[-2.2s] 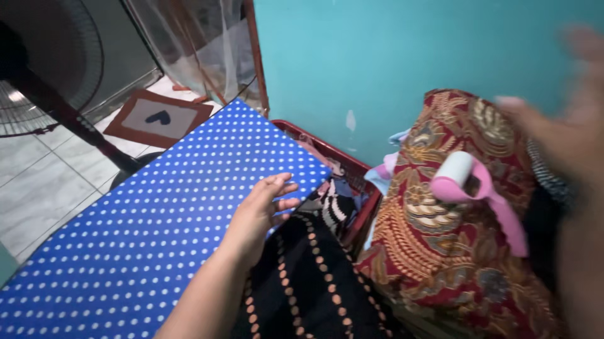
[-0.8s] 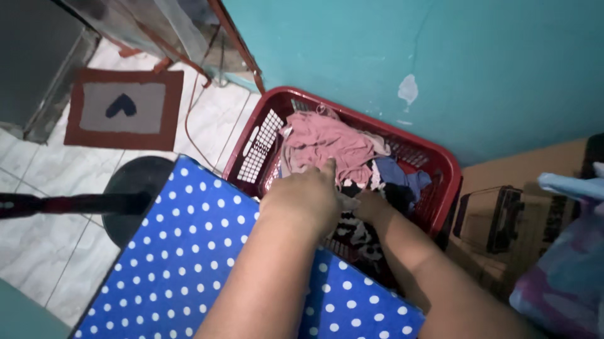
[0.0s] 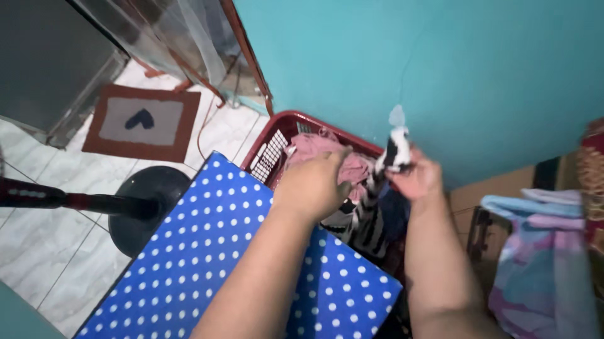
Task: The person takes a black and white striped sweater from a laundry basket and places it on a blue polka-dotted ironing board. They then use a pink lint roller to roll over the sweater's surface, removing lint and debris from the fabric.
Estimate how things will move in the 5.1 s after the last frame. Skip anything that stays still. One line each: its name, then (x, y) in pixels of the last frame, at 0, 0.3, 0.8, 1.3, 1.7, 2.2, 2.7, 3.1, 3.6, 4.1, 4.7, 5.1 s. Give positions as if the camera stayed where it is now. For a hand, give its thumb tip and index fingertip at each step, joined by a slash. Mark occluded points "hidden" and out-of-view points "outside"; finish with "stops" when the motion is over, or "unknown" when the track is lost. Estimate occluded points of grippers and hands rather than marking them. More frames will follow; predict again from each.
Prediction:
black and white striped sweater: (370, 205) (357, 167) (222, 171) (248, 287) (229, 301) (244, 323) outside outside outside outside outside outside
pink lint roller: outside outside outside outside outside outside outside outside outside outside outside (506, 224)
left hand: (349, 186)/(346, 146) (377, 178)/(350, 158) outside outside/(114, 330) (219, 307)/(178, 280) outside/(153, 327) outside outside outside outside outside/(384, 338) (270, 338)/(249, 292)
right hand: (414, 152)/(401, 137) (424, 102)/(408, 58) (356, 167)/(358, 156) (295, 309)/(286, 296) (381, 223)/(385, 219) (411, 208)/(409, 198) (302, 269)/(307, 243) (317, 224)/(327, 196) (304, 202)/(313, 178) outside/(408, 318) outside (549, 227)/(539, 173)

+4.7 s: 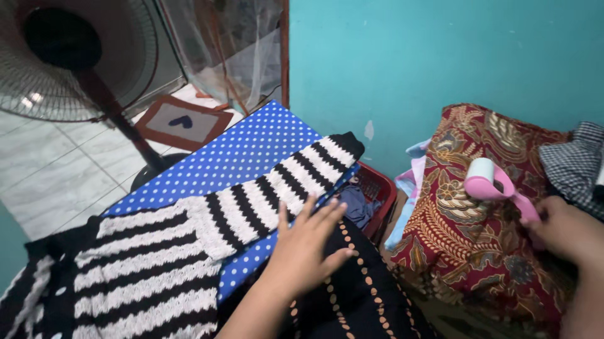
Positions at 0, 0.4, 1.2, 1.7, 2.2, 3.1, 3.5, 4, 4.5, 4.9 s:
pink lint roller: (493, 186) (389, 130) (314, 175) (301, 148) (199, 230) (249, 206) (193, 222) (251, 201) (276, 192) (274, 165)
left hand: (350, 253)/(342, 203) (276, 222)/(267, 194) (201, 247)/(168, 221) (174, 242)/(165, 225) (172, 246)/(167, 225) (170, 243)/(165, 223) (166, 246)/(159, 225) (182, 235)/(165, 221) (185, 237)/(166, 221) (168, 235)/(167, 222)
right hand: (516, 225)/(542, 217) (411, 149)/(409, 135) (331, 182)/(328, 177) (322, 152)/(317, 137) (225, 219)/(201, 216) (268, 198)/(251, 193) (210, 217)/(200, 209) (269, 197)/(260, 188) (289, 189)/(281, 178) (293, 163)/(287, 152)

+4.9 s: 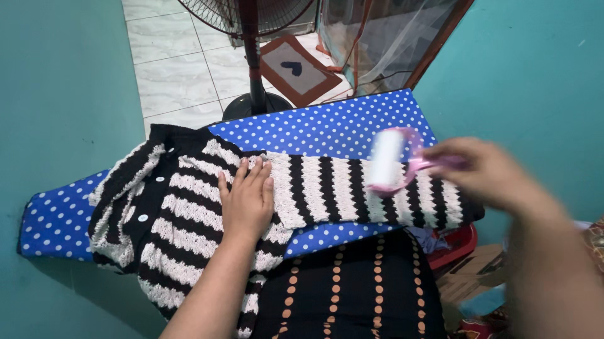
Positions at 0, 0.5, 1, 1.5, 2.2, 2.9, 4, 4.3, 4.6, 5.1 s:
pink lint roller: (397, 162) (315, 210) (299, 200) (343, 174) (329, 176) (317, 172) (303, 169) (352, 179) (318, 173) (363, 182)
left hand: (269, 178)/(269, 164) (273, 179)/(266, 164) (275, 180)/(264, 161) (279, 183)/(261, 156) (283, 187)/(256, 154) (277, 183)/(236, 152) (273, 189)/(276, 174) (267, 187)/(268, 170) (265, 190)/(270, 175) (266, 193)/(270, 177)
right hand: (428, 172)/(423, 156) (344, 219)/(332, 203) (326, 219)/(316, 200) (384, 199)/(365, 166) (370, 189)/(358, 171) (358, 175)/(346, 159) (342, 184)/(333, 164) (393, 190)/(383, 171) (362, 191)/(350, 169) (403, 192)/(395, 174)

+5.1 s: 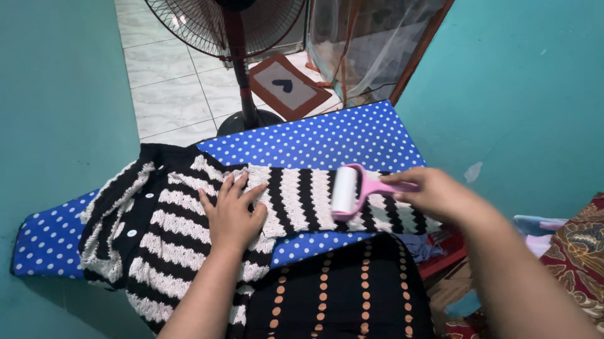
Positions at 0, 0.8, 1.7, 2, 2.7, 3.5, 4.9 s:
pink lint roller: (354, 190) (322, 186) (363, 196) (336, 194) (312, 203) (299, 212) (345, 209)
right hand: (393, 199)/(384, 182) (359, 203)/(349, 182) (402, 204)/(390, 186) (375, 208)/(366, 190) (356, 216)/(342, 196) (337, 223)/(323, 203) (378, 215)/(363, 197)

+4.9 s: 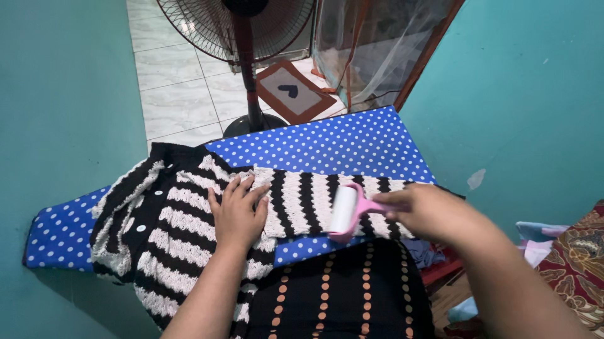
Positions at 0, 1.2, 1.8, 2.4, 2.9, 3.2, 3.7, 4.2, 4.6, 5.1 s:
pink lint roller: (352, 209) (338, 184) (353, 186) (346, 180) (360, 187) (377, 190) (379, 165) (396, 158) (370, 191) (377, 188)
left hand: (264, 199)/(267, 190) (250, 196)/(255, 183) (317, 188)/(314, 168) (299, 188)/(288, 164) (297, 188)/(287, 164) (294, 187)/(282, 164) (291, 185)/(277, 163) (292, 186)/(278, 163) stops
right hand: (384, 215)/(370, 198) (376, 202)/(364, 178) (391, 197)/(378, 178) (384, 197)/(372, 175) (402, 202)/(387, 178) (421, 202)/(405, 181) (398, 185)/(415, 179) (427, 176)/(433, 162) (405, 192)/(395, 176) (412, 192)/(404, 177)

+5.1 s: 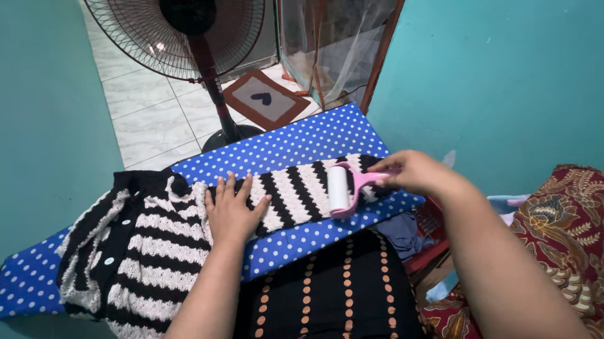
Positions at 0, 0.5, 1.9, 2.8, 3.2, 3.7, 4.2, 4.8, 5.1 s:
pink lint roller: (347, 186) (384, 164) (349, 171) (332, 161) (356, 173) (336, 163) (321, 144) (360, 186) (410, 176)
left hand: (270, 197)/(249, 175) (270, 197)/(250, 175) (269, 199)/(250, 177) (269, 199)/(251, 177) (270, 198)/(251, 177) (266, 198)/(247, 175) (266, 198)/(248, 176) (251, 194)/(248, 176) (250, 195)/(247, 177)
right hand: (380, 186)/(372, 172) (419, 160)/(417, 147) (376, 179)/(368, 162) (361, 174)/(356, 154) (387, 179)/(380, 163) (368, 175)/(359, 156) (355, 157)/(360, 128) (405, 184)/(391, 171) (459, 169)/(450, 161)

